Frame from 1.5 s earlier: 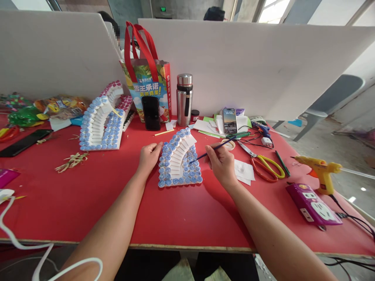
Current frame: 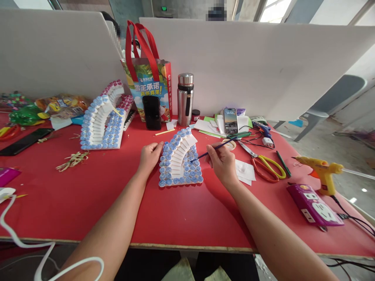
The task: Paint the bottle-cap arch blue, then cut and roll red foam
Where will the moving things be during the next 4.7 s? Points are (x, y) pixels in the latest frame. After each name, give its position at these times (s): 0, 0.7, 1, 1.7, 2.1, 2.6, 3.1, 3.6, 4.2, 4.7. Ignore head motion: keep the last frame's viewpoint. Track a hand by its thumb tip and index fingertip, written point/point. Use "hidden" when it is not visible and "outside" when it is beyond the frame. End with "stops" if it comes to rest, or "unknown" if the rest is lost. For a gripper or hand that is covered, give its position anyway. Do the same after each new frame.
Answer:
blue paintbrush: (213, 149) (215, 149) (214, 149) (214, 150) (214, 150) (215, 149) (215, 149) (222, 147) (218, 149) (217, 149)
right hand: (208, 147)/(209, 152) (211, 145)/(211, 151) (209, 146)/(210, 151) (210, 146)/(211, 153) (210, 146)/(210, 153) (211, 146)/(211, 151) (212, 145)/(213, 152) (221, 140)/(220, 149) (215, 143)/(216, 153) (216, 143)/(216, 151)

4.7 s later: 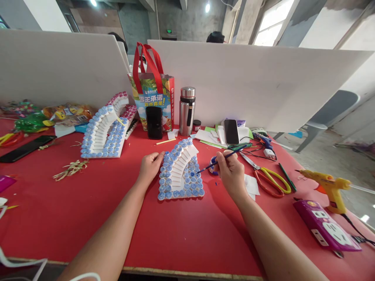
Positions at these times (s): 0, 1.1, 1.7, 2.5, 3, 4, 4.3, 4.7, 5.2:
blue paintbrush: (220, 161) (221, 160) (224, 157) (217, 175) (199, 160) (197, 152) (196, 152) (198, 154) (187, 150)
white tissue: (251, 186) (251, 186) (251, 186) (251, 186) (251, 186) (214, 185) (229, 188) (224, 186) (204, 171)
left hand: (165, 153)/(155, 163) (164, 153)/(155, 164) (164, 153)/(157, 164) (231, 211)/(225, 202) (207, 175)/(210, 173) (200, 169)/(205, 166) (198, 168)/(202, 167) (200, 170)/(205, 168) (192, 165)/(197, 162)
right hand: (218, 155)/(219, 163) (217, 155)/(217, 163) (235, 146)/(230, 155) (213, 189)/(207, 170) (244, 182)/(238, 169) (224, 196)/(213, 190) (235, 189)/(227, 189) (236, 200)/(225, 189) (211, 183)/(203, 175)

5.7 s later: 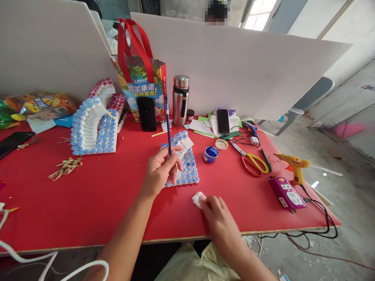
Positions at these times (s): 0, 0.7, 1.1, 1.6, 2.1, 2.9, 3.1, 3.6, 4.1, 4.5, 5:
blue paintbrush: (169, 137) (223, 174) (224, 177) (225, 183) (224, 190) (222, 193) (217, 195) (220, 195) (213, 195) (218, 197) (212, 196)
white tissue: (199, 199) (237, 182) (247, 187) (249, 178) (253, 180) (255, 180) (253, 177) (253, 178) (250, 176) (250, 178) (255, 172)
left hand: (177, 154)/(182, 149) (213, 183)/(212, 194) (219, 191)/(217, 200) (215, 200)/(215, 205) (219, 199)/(221, 216) (216, 199)/(220, 217) (216, 203)/(212, 214) (218, 201)/(224, 218) (210, 204)/(209, 198) (217, 203)/(222, 218) (211, 206)/(210, 218)
right hand: (207, 214)/(195, 199) (229, 183)/(224, 181) (229, 194)/(221, 189) (232, 177)/(229, 184) (234, 178)/(232, 184) (235, 177)/(234, 185) (234, 176)/(234, 183) (236, 176)/(235, 183) (234, 174)/(235, 183) (235, 176)/(235, 183) (244, 172)/(244, 178)

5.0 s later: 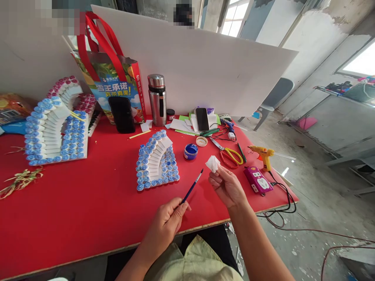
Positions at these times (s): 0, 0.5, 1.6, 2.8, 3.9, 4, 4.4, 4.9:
blue paintbrush: (189, 193) (188, 195) (187, 192) (188, 196) (184, 195) (185, 195) (179, 189) (179, 185)
white tissue: (213, 164) (205, 170) (204, 169) (208, 168) (216, 163) (211, 164) (229, 188) hidden
left hand: (187, 202)/(189, 214) (183, 206)/(183, 209) (178, 204)/(180, 199) (181, 210)/(181, 211) (176, 211)/(177, 206) (176, 211)/(178, 204) (174, 202)/(176, 197) (178, 188)/(187, 201)
right hand: (217, 166)/(218, 172) (209, 169)/(207, 177) (212, 170)/(209, 181) (212, 167)/(213, 173) (217, 166)/(220, 171) (216, 167)/(218, 173) (233, 190)/(235, 195) (250, 217)/(254, 227)

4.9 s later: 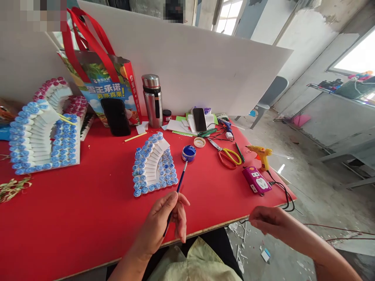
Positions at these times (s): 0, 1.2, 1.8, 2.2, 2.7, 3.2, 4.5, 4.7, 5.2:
blue paintbrush: (178, 190) (214, 145) (214, 145) (208, 140) (204, 137) (203, 140) (171, 154) (171, 155) (181, 151)
blue and white bottle-cap arch: (154, 165) (154, 164) (146, 164) (125, 165) (119, 169) stops
small jar of blue paint: (189, 153) (189, 153) (189, 153) (189, 153) (188, 153) (176, 162) (172, 167) (171, 165) (175, 168)
round white jar lid: (199, 142) (199, 142) (199, 142) (199, 142) (198, 142) (196, 144) (177, 162) stops
left hand: (177, 194)/(187, 206) (151, 174)/(127, 159) (142, 168)/(119, 151) (124, 168)/(92, 151) (192, 162)/(181, 145) (181, 168)/(176, 157) (181, 171)/(172, 160) (182, 171)/(175, 162) (183, 172)/(175, 158)
right hand: (251, 219)/(255, 229) (209, 150)/(208, 153) (209, 150)/(208, 151) (197, 144)/(205, 140) (196, 145)/(204, 136) (194, 148)/(201, 136) (177, 169)/(168, 144) (175, 171)/(168, 144) (184, 161)/(178, 146)

